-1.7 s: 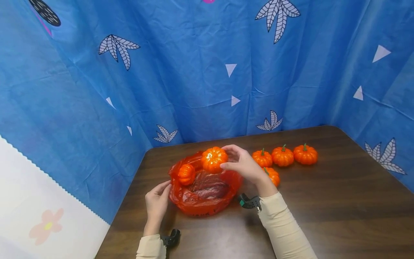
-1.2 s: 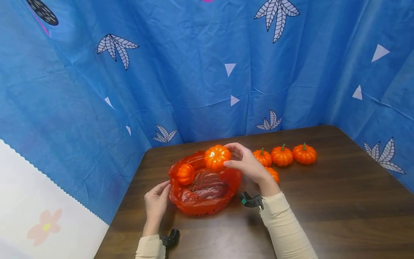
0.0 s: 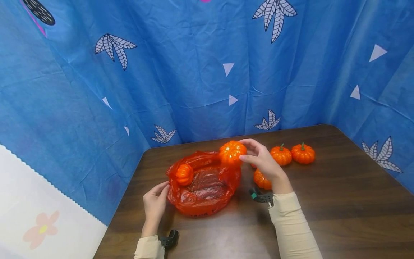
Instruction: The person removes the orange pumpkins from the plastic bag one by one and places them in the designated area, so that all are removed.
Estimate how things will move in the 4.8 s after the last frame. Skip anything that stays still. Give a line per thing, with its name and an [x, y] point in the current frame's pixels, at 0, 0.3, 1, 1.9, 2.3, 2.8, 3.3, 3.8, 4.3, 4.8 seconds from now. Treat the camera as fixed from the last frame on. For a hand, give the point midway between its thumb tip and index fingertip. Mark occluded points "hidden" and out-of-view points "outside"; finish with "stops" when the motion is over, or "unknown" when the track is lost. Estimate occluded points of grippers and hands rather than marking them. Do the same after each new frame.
small orange pumpkin: [232, 154] [237, 153] [245, 152] [256, 152] [261, 152] [265, 153] [267, 153] [269, 153] [273, 154] [276, 154]
right hand: [239, 149] [244, 148] [251, 146] [259, 146] [264, 145] [266, 144] [269, 145] [270, 146] [272, 146] [277, 147]

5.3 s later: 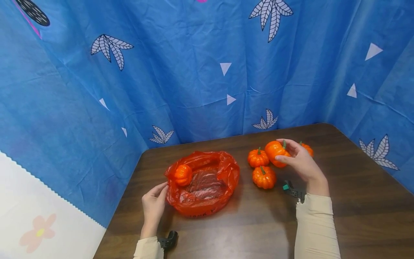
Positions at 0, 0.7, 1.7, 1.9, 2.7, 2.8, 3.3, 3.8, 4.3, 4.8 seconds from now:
small orange pumpkin: [277, 154] [282, 158] [285, 166] [287, 168] [289, 171] [289, 171] [289, 174] [288, 174] stops
right hand: [276, 149] [282, 155] [285, 166] [286, 167] [288, 172] [288, 173] stops

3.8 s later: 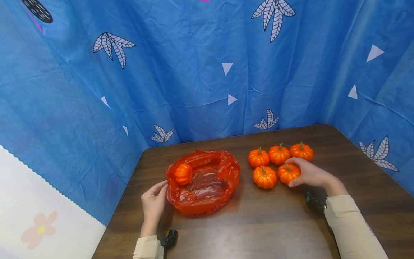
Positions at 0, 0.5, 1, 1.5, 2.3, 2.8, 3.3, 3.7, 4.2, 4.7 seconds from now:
right hand: [287, 176] [287, 175] [287, 175] [288, 171] [269, 163] [241, 164] [211, 165] [199, 166] [189, 171] [183, 170]

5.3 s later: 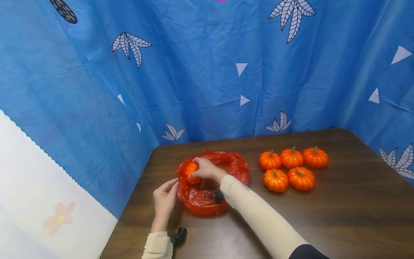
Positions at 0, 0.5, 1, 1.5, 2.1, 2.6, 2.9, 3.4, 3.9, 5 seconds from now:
small orange pumpkin: [193, 173] [194, 173] [196, 173] [197, 170] [195, 170] [197, 174] [198, 175] [201, 177] [208, 178] [222, 173]
right hand: [189, 170] [191, 171] [193, 171] [195, 169] [195, 168] [199, 171] [202, 174] [206, 177] [214, 179] [225, 172]

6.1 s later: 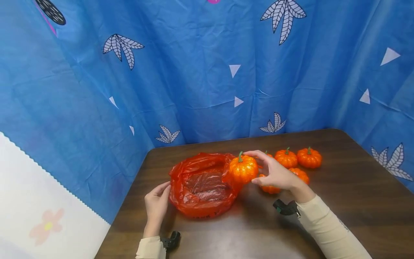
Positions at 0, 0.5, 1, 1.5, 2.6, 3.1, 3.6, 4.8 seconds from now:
small orange pumpkin: [243, 169] [258, 163] [269, 158] [283, 155] [302, 159] [309, 162] [320, 163] [324, 173]
right hand: [247, 168] [262, 161] [276, 157] [288, 156] [308, 158] [315, 162] [328, 164] [333, 174]

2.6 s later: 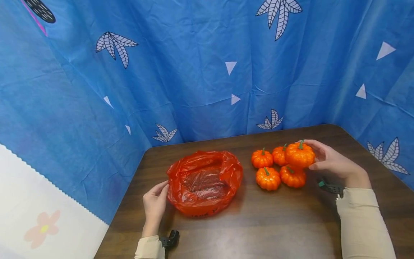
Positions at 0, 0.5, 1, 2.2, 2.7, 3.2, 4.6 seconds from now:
small orange pumpkin: [299, 155] [306, 158] [317, 159] [321, 169] [320, 170] [319, 172] [317, 172]
right hand: [305, 155] [312, 158] [325, 160] [330, 170] [329, 171] [326, 172] [323, 172]

